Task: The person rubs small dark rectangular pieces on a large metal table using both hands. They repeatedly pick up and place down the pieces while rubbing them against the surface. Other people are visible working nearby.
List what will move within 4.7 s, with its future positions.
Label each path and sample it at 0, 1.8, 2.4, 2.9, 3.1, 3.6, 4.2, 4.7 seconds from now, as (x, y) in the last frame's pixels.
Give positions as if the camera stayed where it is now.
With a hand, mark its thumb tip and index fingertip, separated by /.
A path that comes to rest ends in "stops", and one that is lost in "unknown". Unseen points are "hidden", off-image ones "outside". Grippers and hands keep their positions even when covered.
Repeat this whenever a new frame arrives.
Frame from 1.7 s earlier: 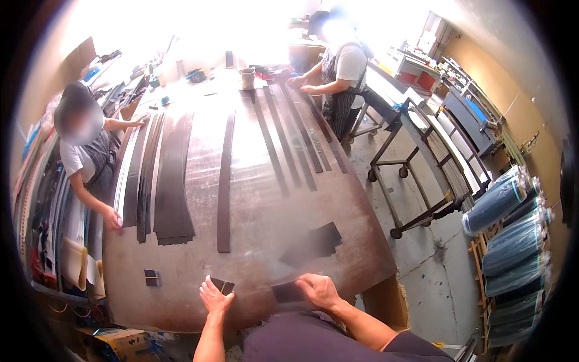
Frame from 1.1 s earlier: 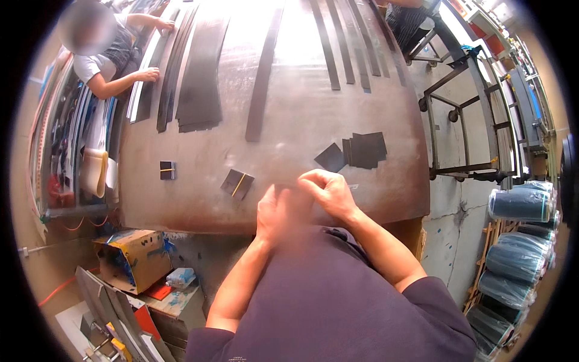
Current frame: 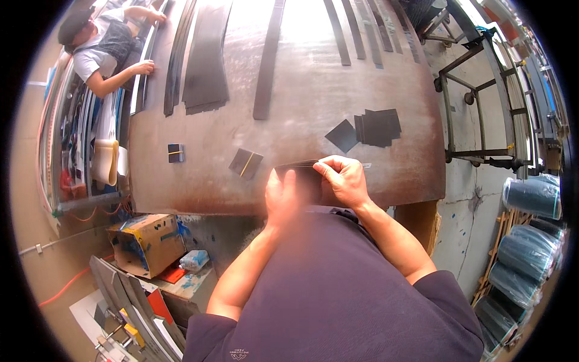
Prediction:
left hand: (293, 170)/(289, 159) (293, 175)/(286, 160) (286, 176)/(287, 170) (289, 180)/(289, 173) (290, 180)/(290, 173) (296, 189)/(297, 174) (294, 189)/(295, 172) (289, 189)/(291, 168)
right hand: (315, 164)/(317, 168) (317, 165)/(318, 170) (310, 174)/(310, 174) (309, 177)/(310, 177) (308, 176)/(309, 176) (303, 171)/(305, 172) (324, 182)/(325, 178) (392, 208)/(399, 202)

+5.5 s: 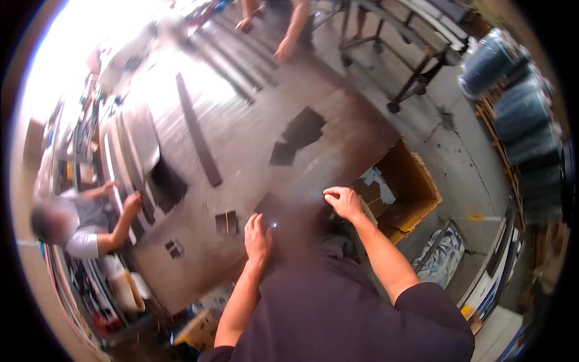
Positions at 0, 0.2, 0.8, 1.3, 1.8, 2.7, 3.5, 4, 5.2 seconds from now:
loose stack of dark squares: (269, 213) (274, 220) (273, 212) (273, 211) (274, 210) (276, 206) stops
left hand: (269, 229)/(261, 214) (274, 229)/(266, 216) (278, 218)/(266, 205) (277, 220)/(262, 206) (277, 221)/(259, 207) (276, 220)/(263, 205) (281, 218)/(277, 205) (281, 218)/(277, 207) (272, 213)/(271, 212)
right hand: (328, 195)/(328, 191) (314, 189)/(313, 185) (316, 169)/(318, 170) (310, 180)/(312, 179) (295, 206)/(296, 203) (290, 207)/(291, 203) (283, 197)/(286, 197) (284, 198)/(290, 198) (301, 215)/(297, 212)

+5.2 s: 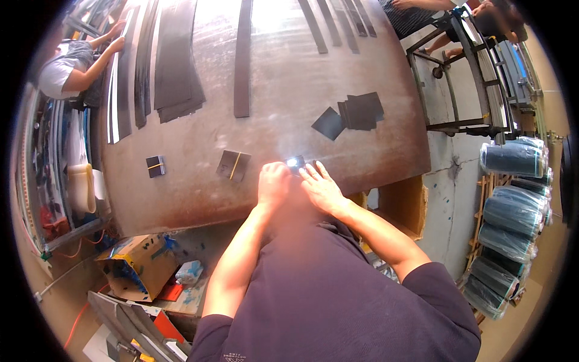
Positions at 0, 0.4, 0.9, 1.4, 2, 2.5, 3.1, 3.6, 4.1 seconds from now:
dark square sheet: hidden (316, 171) (340, 152) stops
dark square sheet: hidden hidden hidden hidden hidden hidden (311, 171) (344, 160) (345, 160)
left hand: (284, 175)/(284, 174) (238, 199)/(238, 197) (295, 176)/(291, 170) (291, 180)/(292, 170) (292, 179)/(293, 168) (281, 175)/(282, 175) (287, 170)/(279, 168) (290, 182)/(286, 172) (291, 183)/(289, 176)
right hand: (310, 190)/(307, 184) (325, 182)/(320, 176) (340, 159)/(340, 158) (307, 172)/(311, 174) (307, 184)/(310, 186) (310, 189)/(307, 184) (317, 182)/(316, 178) (349, 165)/(348, 162) (304, 168)/(305, 168)

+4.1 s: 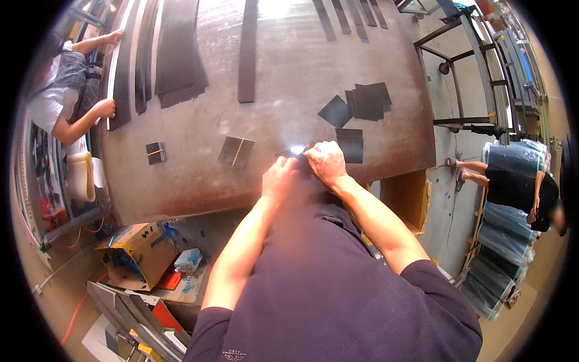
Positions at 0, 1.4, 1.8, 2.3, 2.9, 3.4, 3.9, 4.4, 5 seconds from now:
dark square sheet: hidden hidden (316, 161) (344, 153) (348, 152) (348, 152) (348, 152) hidden hidden
dark square sheet: hidden hidden hidden hidden hidden hidden (308, 163) (345, 150) (350, 150)
left hand: (295, 172)/(294, 164) (292, 169)/(290, 165) (258, 160)/(258, 165) (296, 169)/(293, 161) (294, 169)/(292, 161) (290, 166)/(287, 165) (270, 156)/(269, 159) (296, 171)/(294, 163) (295, 170)/(295, 165)
right hand: (309, 157)/(310, 157) (312, 178)/(308, 173) (315, 176)/(313, 172) (349, 156)/(348, 154) (307, 174)/(313, 176) (312, 177)/(309, 172) (315, 176)/(313, 170) (353, 154)/(352, 151) (310, 165)/(312, 166)

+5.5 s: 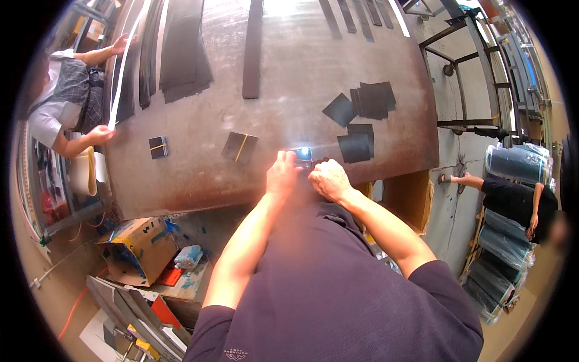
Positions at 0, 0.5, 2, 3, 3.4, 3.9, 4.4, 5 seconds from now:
left hand: (297, 166)/(295, 160) (295, 163)/(294, 161) (299, 169)/(298, 159) (301, 169)/(298, 162) (288, 161)/(286, 164) (271, 169)/(266, 179) (251, 170)/(260, 170) (287, 167)/(297, 154)
right hand: (313, 177)/(316, 179) (314, 180)/(313, 175) (313, 148)/(313, 148) (313, 175)/(316, 174) (316, 174)/(316, 171) (358, 154)/(356, 151) (305, 153)/(305, 148) (275, 159)/(270, 143)

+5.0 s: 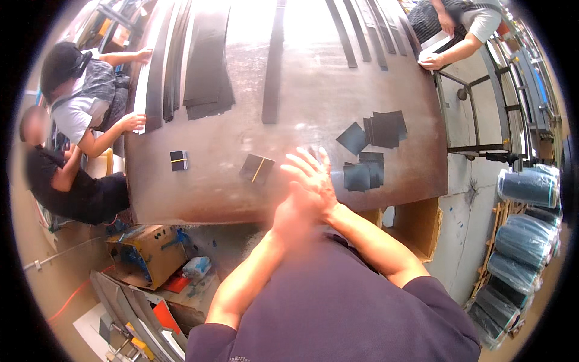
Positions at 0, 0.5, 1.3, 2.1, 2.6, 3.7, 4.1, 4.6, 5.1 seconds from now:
rubber-banded bundle of dark squares: (257, 168) (260, 166) (296, 173) (286, 169) (283, 169) (248, 156) stops
dark square sheet: hidden hidden hidden hidden hidden (308, 178) (293, 177) (295, 183) (297, 186)
left hand: (300, 191)/(310, 180) (267, 177)/(240, 160) (316, 186)/(302, 169) (297, 181)/(291, 169) (292, 181)/(295, 173) (270, 166)/(258, 156) (284, 172)/(288, 174) (285, 177)/(288, 179) (287, 183)/(288, 182)
right hand: (289, 183)/(285, 168) (331, 195)/(330, 188) (309, 180)/(305, 176) (297, 174)/(296, 169) (292, 175)/(292, 172) (318, 171)/(321, 174) (311, 160)/(311, 167) (309, 164)/(310, 171) (310, 168)/(310, 173)

